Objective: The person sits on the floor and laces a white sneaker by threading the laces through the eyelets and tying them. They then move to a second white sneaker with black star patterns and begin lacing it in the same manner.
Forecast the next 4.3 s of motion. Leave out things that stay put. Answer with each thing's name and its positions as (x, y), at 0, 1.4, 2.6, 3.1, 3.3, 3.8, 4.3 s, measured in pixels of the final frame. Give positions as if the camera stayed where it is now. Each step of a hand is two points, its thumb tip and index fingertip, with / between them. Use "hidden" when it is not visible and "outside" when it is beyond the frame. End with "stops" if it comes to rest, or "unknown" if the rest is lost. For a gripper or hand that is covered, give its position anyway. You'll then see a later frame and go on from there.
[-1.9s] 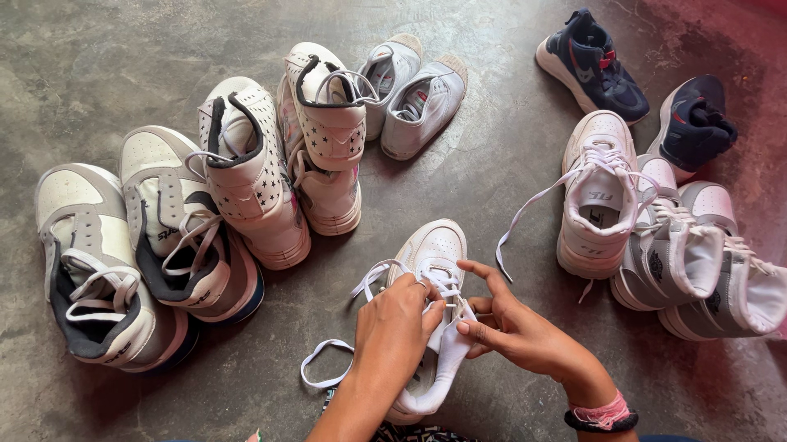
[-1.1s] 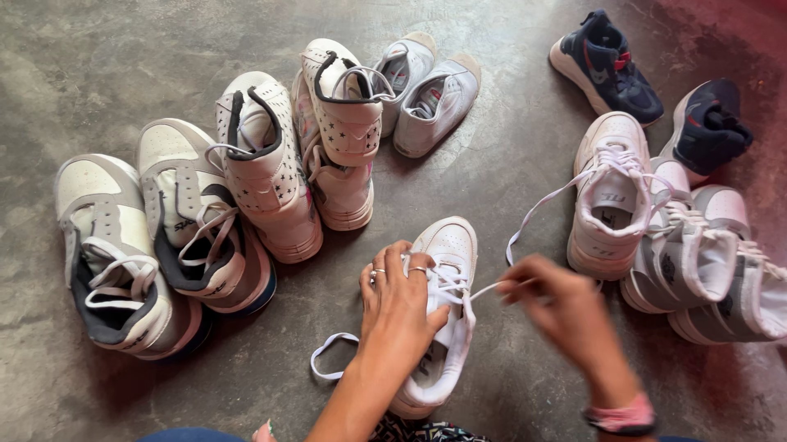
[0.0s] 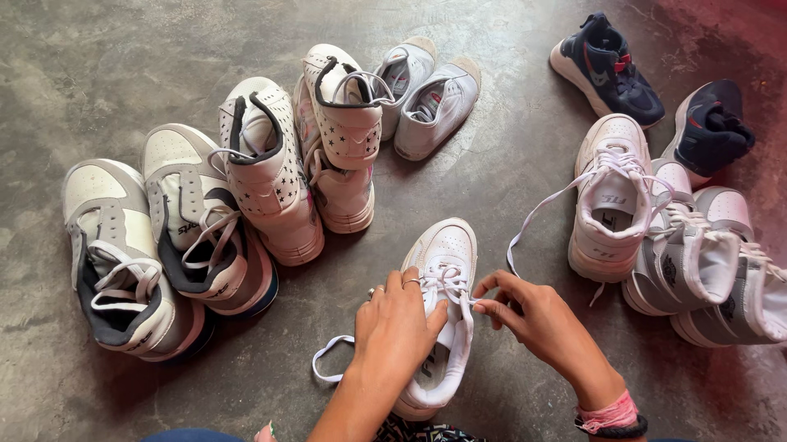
white low-top sneaker: (439, 316) (444, 316) (451, 296) (454, 320) (459, 319) (466, 311) (466, 306)
white shoelace: (465, 295) (478, 301) (462, 273) (464, 286) (471, 290) (484, 286) (483, 280)
left hand: (444, 307)/(410, 272) (443, 300)/(457, 274) (442, 269)/(440, 282) (447, 269)/(443, 290) (448, 270)/(437, 273) (465, 293)/(457, 284) (476, 305)/(473, 286)
right hand: (476, 306)/(478, 296) (482, 307)/(486, 292) (478, 288)/(484, 275) (472, 305)/(478, 285) (484, 306)/(490, 293) (513, 272)/(502, 292) (505, 269)/(498, 288)

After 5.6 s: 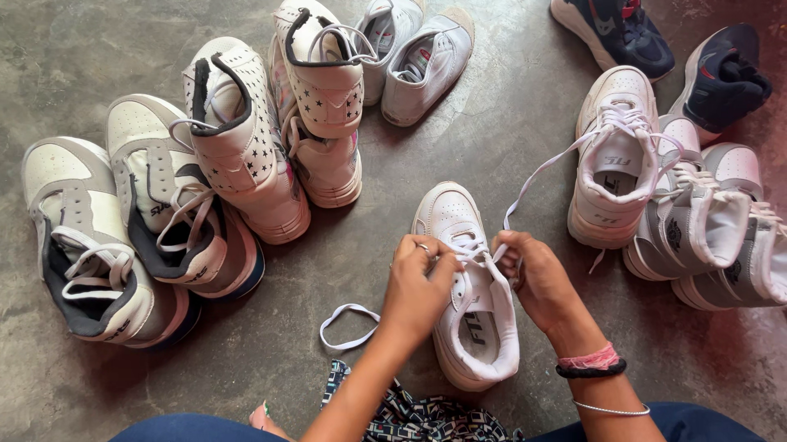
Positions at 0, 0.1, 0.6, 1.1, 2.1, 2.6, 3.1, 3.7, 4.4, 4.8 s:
white low-top sneaker: (467, 285) (468, 285) (474, 285) (449, 282) (444, 285) (443, 285) (442, 286) (439, 290) (436, 287) (434, 301)
white shoelace: (477, 254) (478, 255) (509, 253) (485, 266) (469, 259) (451, 254) (455, 258) (482, 264) (609, 254) (499, 272)
left hand: (452, 256)/(452, 257) (473, 281)/(457, 246) (472, 307)/(457, 236) (433, 272)/(441, 230) (454, 268)/(456, 255) (424, 237)/(437, 247) (433, 234)/(425, 248) (463, 297)/(445, 234) (514, 295)/(508, 269) (460, 246)/(469, 244)
right hand: (505, 235)/(498, 255) (512, 232)/(504, 251) (578, 213)/(582, 240) (500, 259)/(511, 237) (484, 246)/(482, 272) (483, 245)/(487, 276) (476, 268)/(473, 272) (533, 239)/(526, 260) outside (627, 219)/(626, 209)

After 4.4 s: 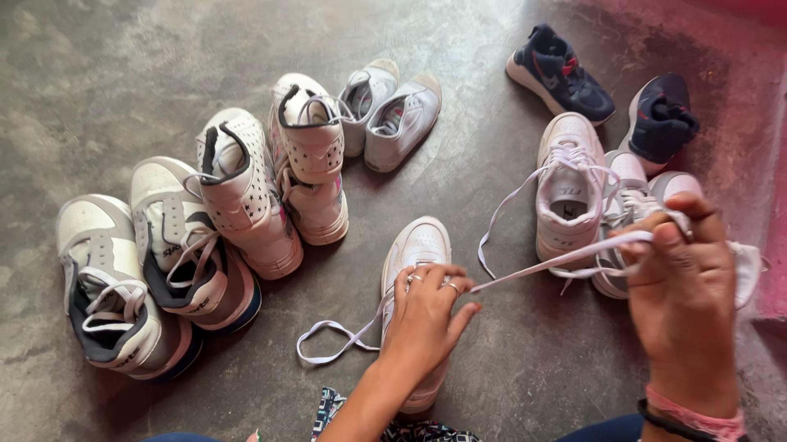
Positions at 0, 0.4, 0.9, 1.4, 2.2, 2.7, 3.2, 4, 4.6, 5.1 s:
white low-top sneaker: (416, 309) (415, 323) stops
white shoelace: (541, 265) (455, 286) (374, 281) (393, 270) (404, 257) (418, 242) (427, 290) (413, 301) (407, 298) (407, 295)
left hand: (475, 308)/(470, 287) (420, 266)/(430, 265) (292, 253)/(300, 245) (298, 252)/(302, 243) (291, 230)/(298, 234) (296, 227)/(310, 224) (385, 270)/(384, 269) (407, 328)/(389, 308) (392, 309)/(389, 297) (393, 310)/(389, 301)
right hand: (662, 229)/(663, 218) (558, 237)/(558, 230) (436, 306)/(430, 295) (479, 293)/(460, 291) (518, 277)/(502, 283) (553, 241)/(531, 260) (516, 259)/(512, 240) (423, 318)/(431, 310) (409, 319)/(426, 310) (408, 316)/(426, 311)

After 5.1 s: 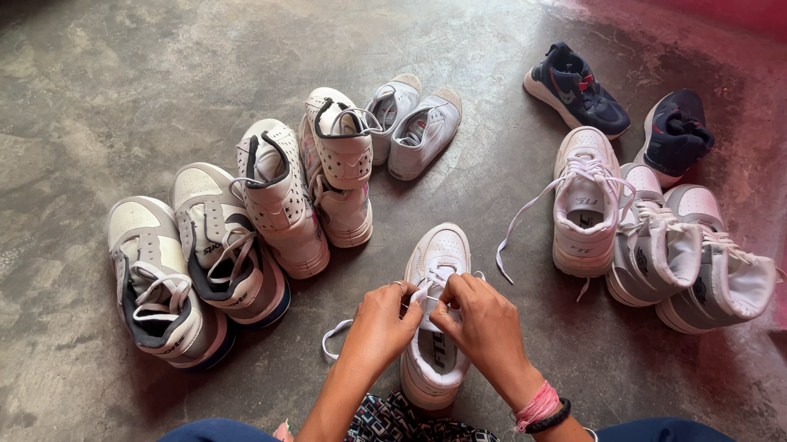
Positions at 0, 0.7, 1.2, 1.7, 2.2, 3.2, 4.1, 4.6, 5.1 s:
white shoelace: (433, 287) (433, 283) (387, 281) (335, 304) (435, 290) (432, 288) (419, 291) (365, 264) (332, 263)
left hand: (419, 301)/(414, 294) (416, 290)/(408, 291) (298, 249)/(301, 252) (163, 245)/(158, 240) (402, 303)/(411, 289) (402, 289)/(402, 295) (393, 283)/(386, 296) (218, 194)/(230, 216) (60, 191)/(96, 193)
right hand: (434, 307)/(451, 301) (433, 313)/(446, 282) (441, 326)/(487, 245) (441, 319)/(471, 256) (465, 295)/(465, 286) (466, 294)/(464, 285) (471, 274)/(462, 279) (465, 275)/(457, 279) (462, 275)/(456, 279)

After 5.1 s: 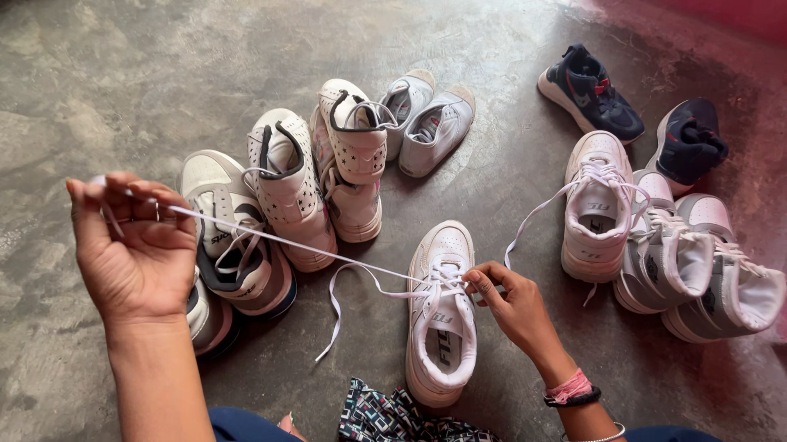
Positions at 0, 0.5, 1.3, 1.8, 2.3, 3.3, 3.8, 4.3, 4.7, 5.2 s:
white shoelace: (344, 260) (372, 291) (446, 279) (466, 292) (467, 293) (472, 293) (468, 291) (466, 289) (462, 285) (469, 293)
left hand: (71, 179)/(107, 182) (264, 195)/(265, 170) (431, 263)/(435, 256) (457, 298)/(450, 284) (459, 301)/(457, 294) (464, 302)/(460, 293) (465, 304)/(457, 300) (452, 303)/(453, 296) (464, 305)/(457, 299) (468, 307)/(456, 299)
right hand: (472, 275)/(465, 279) (460, 285)/(467, 284) (469, 304)/(473, 280) (483, 306)/(474, 283) (490, 305)/(478, 291) (488, 306)/(476, 291) (484, 306)/(476, 291) (478, 313)/(472, 293) (485, 310)/(476, 295) (484, 310)/(483, 298)

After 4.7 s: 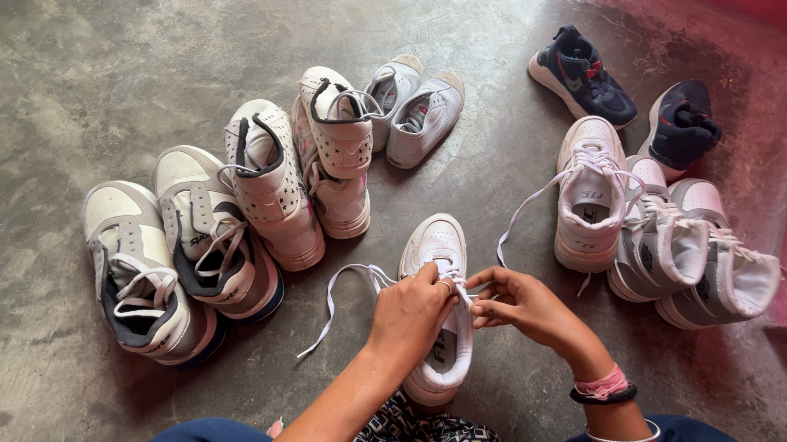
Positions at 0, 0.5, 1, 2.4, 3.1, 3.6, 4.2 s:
white shoelace: (453, 280) (460, 288) (479, 292) (470, 293) (481, 296) (434, 291) (433, 292)
left hand: (455, 300)/(448, 294) (459, 302)/(447, 294) (444, 314)/(427, 240) (450, 305)/(438, 285) (446, 297)/(430, 267) (426, 320)/(400, 268) (418, 327)/(406, 312)
right hand: (477, 304)/(468, 289) (475, 304)/(475, 292) (528, 279)/(528, 268) (479, 286)/(483, 281) (506, 280)/(509, 277) (441, 308)/(449, 282) (447, 322)/(455, 302)

